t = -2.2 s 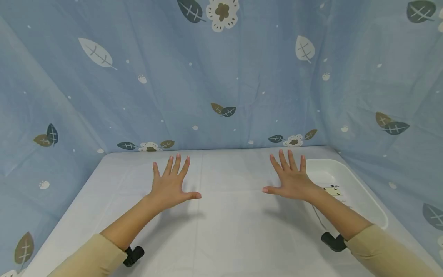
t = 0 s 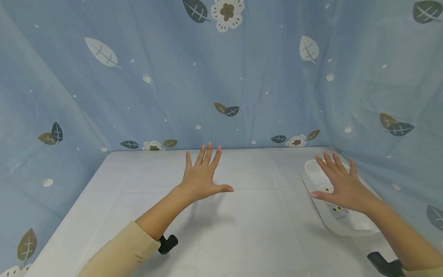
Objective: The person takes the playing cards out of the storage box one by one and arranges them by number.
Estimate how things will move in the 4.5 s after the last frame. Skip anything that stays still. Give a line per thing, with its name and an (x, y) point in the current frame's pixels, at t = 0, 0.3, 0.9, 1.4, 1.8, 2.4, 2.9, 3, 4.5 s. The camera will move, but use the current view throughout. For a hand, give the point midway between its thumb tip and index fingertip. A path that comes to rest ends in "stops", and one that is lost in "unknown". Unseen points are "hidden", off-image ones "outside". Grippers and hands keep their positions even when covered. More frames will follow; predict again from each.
white plastic storage box: (345, 197) (345, 197) (345, 197) (345, 197) (345, 197) (345, 197) (345, 197) (344, 196) (323, 191)
right hand: (315, 175) (323, 177) (341, 179) (357, 182) (370, 190) (376, 198) (377, 204) (377, 205) (348, 200)

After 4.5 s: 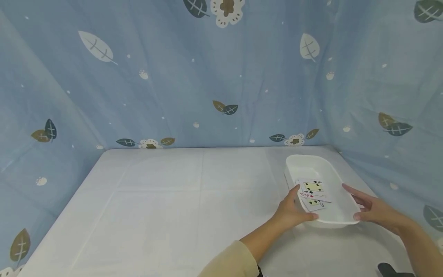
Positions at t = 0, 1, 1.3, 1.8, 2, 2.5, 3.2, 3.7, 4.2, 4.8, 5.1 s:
white plastic storage box: (322, 191) (307, 190) (301, 191) (290, 191) (287, 191) (276, 191) (261, 193) (252, 195) (242, 198) stops
left hand: (310, 201) (292, 201) (286, 202) (273, 203) (269, 203) (258, 203) (240, 207) (230, 207) (220, 211) (218, 210) (217, 209)
right hand: (346, 200) (329, 200) (324, 201) (313, 202) (310, 202) (299, 201) (284, 204) (274, 205) (266, 209) (262, 210) (262, 210)

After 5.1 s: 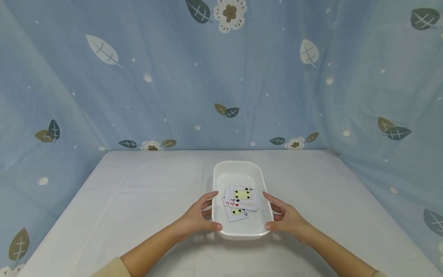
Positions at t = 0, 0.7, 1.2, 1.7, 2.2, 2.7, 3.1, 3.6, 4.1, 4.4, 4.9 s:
four of spades playing card: (242, 195) (242, 195) (242, 195) (242, 195) (242, 195) (242, 195) (242, 195) (243, 192) (243, 189) (242, 188) (240, 181)
left hand: (218, 211) (213, 203) (207, 190) (220, 184) (230, 186) (238, 190) (242, 194) (243, 194) (242, 192) (243, 190) (242, 181)

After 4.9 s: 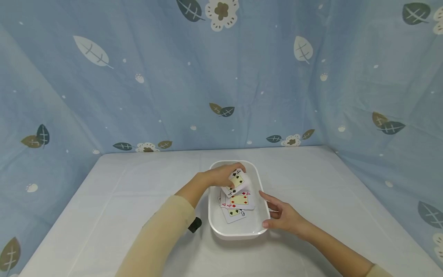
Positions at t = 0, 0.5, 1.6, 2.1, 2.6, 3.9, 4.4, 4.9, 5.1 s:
four of spades playing card: (235, 182) (233, 177) (213, 155) (197, 155) (193, 162) (195, 174) stops
left hand: (239, 180) (234, 170) (208, 150) (191, 149) (188, 157) (190, 170) (189, 170) (195, 170) (200, 168)

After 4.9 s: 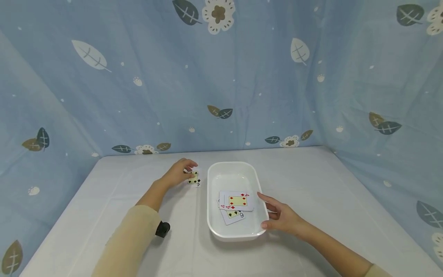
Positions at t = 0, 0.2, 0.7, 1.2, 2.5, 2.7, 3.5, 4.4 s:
left hand: (193, 171) (198, 170) (219, 173) (233, 184) (238, 199) (237, 198) stops

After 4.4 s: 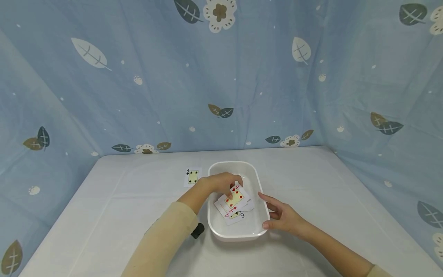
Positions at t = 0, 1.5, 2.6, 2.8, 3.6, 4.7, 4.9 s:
four of diamonds playing card: (235, 197) (229, 173) (193, 167) (186, 167) (171, 173) stops
left hand: (237, 194) (225, 168) (187, 162) (179, 162) (164, 167) (168, 168) (169, 169)

